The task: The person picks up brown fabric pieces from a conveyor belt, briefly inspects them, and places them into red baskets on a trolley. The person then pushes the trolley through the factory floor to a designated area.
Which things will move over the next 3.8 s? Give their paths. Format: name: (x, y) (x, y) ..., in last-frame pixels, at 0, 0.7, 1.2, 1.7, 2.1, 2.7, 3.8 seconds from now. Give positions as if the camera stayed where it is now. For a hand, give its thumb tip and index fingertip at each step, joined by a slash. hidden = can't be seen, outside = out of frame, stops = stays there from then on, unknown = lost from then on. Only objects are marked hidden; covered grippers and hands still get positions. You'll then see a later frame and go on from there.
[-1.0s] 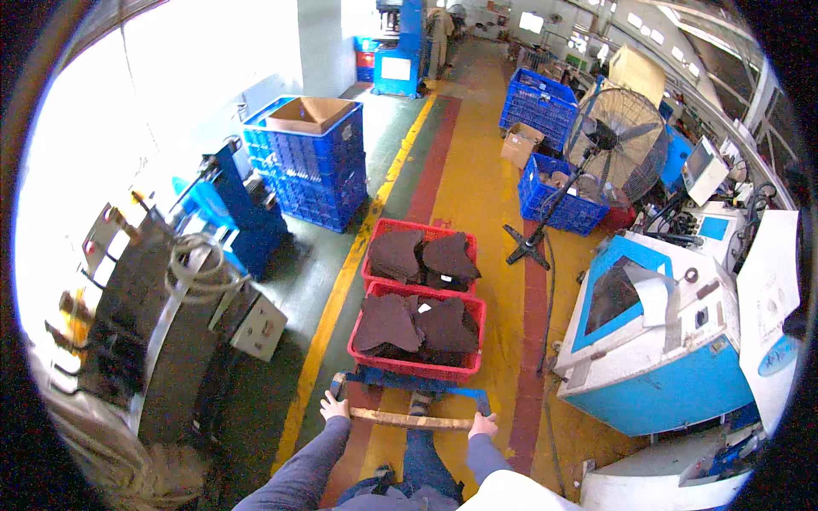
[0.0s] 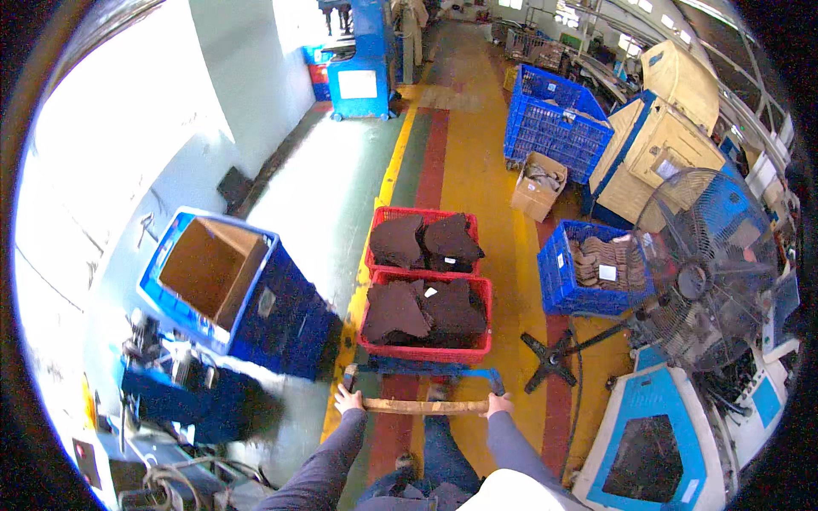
blue trolley with red baskets of brown fabric: (426, 313) (437, 176) (442, 125) (449, 101) (454, 82) (463, 67) (473, 49)
left hand: (359, 398)/(358, 395) (384, 230)/(380, 229) (394, 153)/(392, 154) (410, 117)/(405, 119) (418, 97)/(417, 97) (438, 78)/(432, 77) (459, 53)/(456, 53)
right hand: (490, 393)/(500, 392) (489, 229)/(496, 236) (472, 170)/(481, 169) (474, 138)/(482, 137) (474, 103)/(479, 106) (486, 84)/(490, 88) (494, 64)/(497, 65)

